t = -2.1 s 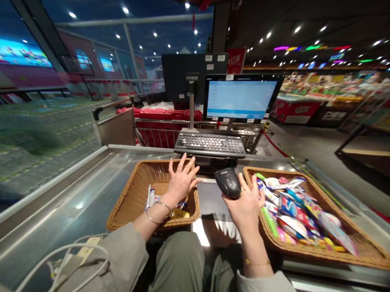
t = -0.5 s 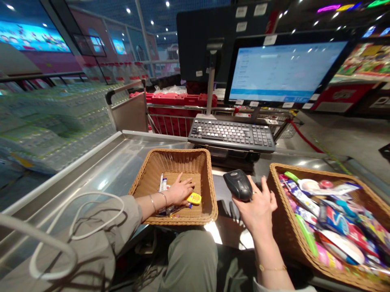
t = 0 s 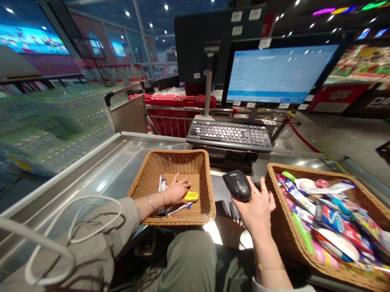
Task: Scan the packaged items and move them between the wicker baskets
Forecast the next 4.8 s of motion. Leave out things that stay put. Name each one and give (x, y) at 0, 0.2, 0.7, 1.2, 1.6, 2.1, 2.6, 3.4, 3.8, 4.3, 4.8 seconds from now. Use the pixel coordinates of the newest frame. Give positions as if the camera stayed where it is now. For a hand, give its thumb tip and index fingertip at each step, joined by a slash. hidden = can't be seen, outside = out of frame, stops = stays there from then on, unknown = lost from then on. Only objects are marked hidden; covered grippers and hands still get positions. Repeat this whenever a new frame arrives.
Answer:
yellow candy packet: (191, 196) (190, 194) (189, 189) (187, 185) (185, 184) (185, 183) (188, 177) (205, 164) (218, 167) (228, 167) (228, 167)
left hand: (189, 203)/(189, 195) (188, 196)/(187, 194) (186, 192)/(185, 189) (184, 185)/(184, 181) (179, 193)/(183, 184) (181, 189)/(182, 184) (181, 180)/(184, 179) (195, 164)/(201, 159) (207, 166)/(212, 160) (214, 167)/(221, 160) (216, 167)/(222, 161)
right hand: (234, 192)/(241, 181) (234, 192)/(241, 182) (235, 193)/(242, 181) (236, 193)/(243, 181) (236, 193)/(244, 181) (236, 192)/(242, 181) (235, 193)/(238, 183) (234, 194)/(238, 184) (236, 195)/(239, 190) stops

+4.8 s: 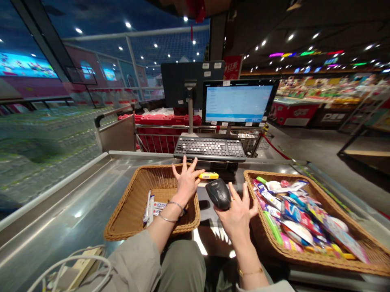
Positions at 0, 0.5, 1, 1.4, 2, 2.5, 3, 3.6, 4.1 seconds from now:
black barcode scanner: (218, 194) (218, 194) (217, 195) (217, 195) (226, 195) (253, 197) (291, 205) (330, 219) (336, 222)
yellow candy packet: (208, 175) (209, 176) (209, 176) (209, 176) (215, 174) (236, 177) (257, 185) (278, 205) (282, 211)
left hand: (200, 177)/(205, 171) (201, 178)/(205, 172) (201, 178)/(205, 172) (200, 178)/(205, 172) (207, 176)/(210, 170) (228, 179)/(231, 173) (249, 188)/(252, 183) (270, 207)/(271, 202) (283, 216)/(278, 210)
right hand: (217, 202)/(220, 197) (216, 202)/(220, 197) (216, 203)/(218, 196) (216, 203)/(218, 195) (227, 202)/(229, 193) (250, 204)/(256, 201) (283, 208)/(307, 200) (314, 220)/(357, 218) (320, 223)/(361, 219)

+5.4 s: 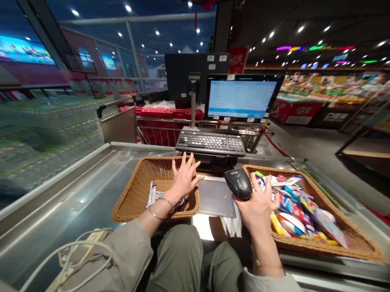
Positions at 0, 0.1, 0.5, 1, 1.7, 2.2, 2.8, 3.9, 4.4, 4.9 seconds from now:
black barcode scanner: (238, 183) (231, 181) (213, 178) (210, 183) stops
white and blue candy stick: (153, 195) (153, 195) (153, 195) (153, 195) (153, 202) (168, 191) (176, 190) (175, 181) (179, 165) (200, 162)
left hand: (202, 177)/(200, 163) (193, 175)/(191, 162) (174, 178)/(175, 167) (159, 190)/(162, 184) (158, 195)/(158, 201) (164, 190)/(163, 188) (171, 199)/(172, 191) (169, 183)/(168, 182) (170, 170)/(170, 169) (191, 167)/(191, 167)
right hand: (236, 190)/(240, 185) (230, 189)/(233, 184) (212, 186)/(214, 182) (207, 190)/(211, 183) stops

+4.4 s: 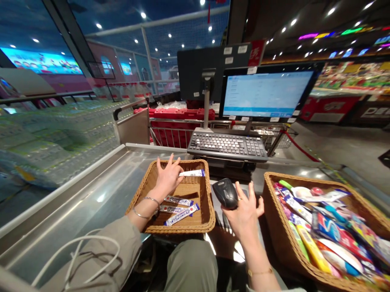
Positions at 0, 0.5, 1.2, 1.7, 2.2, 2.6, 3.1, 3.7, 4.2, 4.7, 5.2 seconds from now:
black barcode scanner: (225, 193) (228, 193) (227, 193) (228, 194) (228, 194) (227, 195) (228, 195) (271, 202) (334, 221) (361, 233) outside
white and blue candy stick: (192, 174) (216, 173) (218, 173) (219, 174) (219, 174) (219, 173) (220, 173) (256, 177) (302, 190) (334, 197) (342, 200)
left hand: (182, 175)/(182, 174) (205, 174)/(205, 173) (207, 175)/(206, 174) (207, 175)/(207, 174) (207, 175)/(207, 175) (207, 175)/(207, 174) (208, 175)/(207, 175) (241, 178)/(237, 177) (280, 186)/(276, 184) (310, 192)/(305, 190) (318, 192)/(315, 191)
right hand: (226, 202)/(226, 193) (226, 202)/(228, 195) (226, 202)/(228, 195) (227, 202)/(229, 195) (227, 203)/(229, 195) (226, 203)/(227, 195) (228, 202)/(231, 193) (267, 209)/(275, 202) (319, 222)/(356, 213) unknown

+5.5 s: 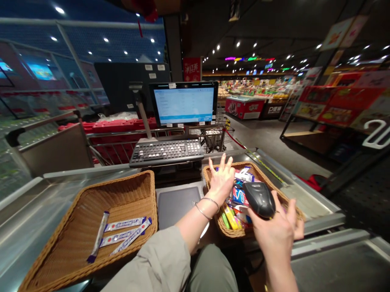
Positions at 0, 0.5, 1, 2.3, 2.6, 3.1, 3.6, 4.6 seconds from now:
black barcode scanner: (260, 199) (253, 197) (217, 194) (172, 199) stops
white and blue candy stick: (124, 224) (124, 224) (124, 224) (124, 224) (124, 224) (128, 224) (121, 206) (119, 210)
left hand: (231, 175)/(234, 173) (228, 182)/(226, 166) (189, 194)/(187, 176) (125, 219)/(127, 211) (133, 226)/(139, 218) (136, 226)/(143, 216) (134, 210)/(137, 204) (130, 207)/(127, 204)
right hand: (250, 202)/(270, 192) (245, 202)/(261, 191) (211, 200)/(221, 188) (171, 208)/(173, 200) stops

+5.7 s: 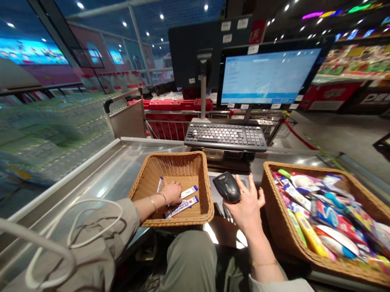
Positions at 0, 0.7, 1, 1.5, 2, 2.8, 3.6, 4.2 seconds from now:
white and blue candy stick: (188, 192) (188, 191) (188, 188) (188, 175) (192, 165) (215, 165) (218, 166) (219, 166)
left hand: (182, 200)/(181, 192) (180, 196)/(180, 188) (179, 187)/(180, 185) (176, 176)/(180, 176) (183, 169)/(184, 168) (204, 168)/(205, 165) (206, 169)/(207, 166) (208, 167)/(208, 166)

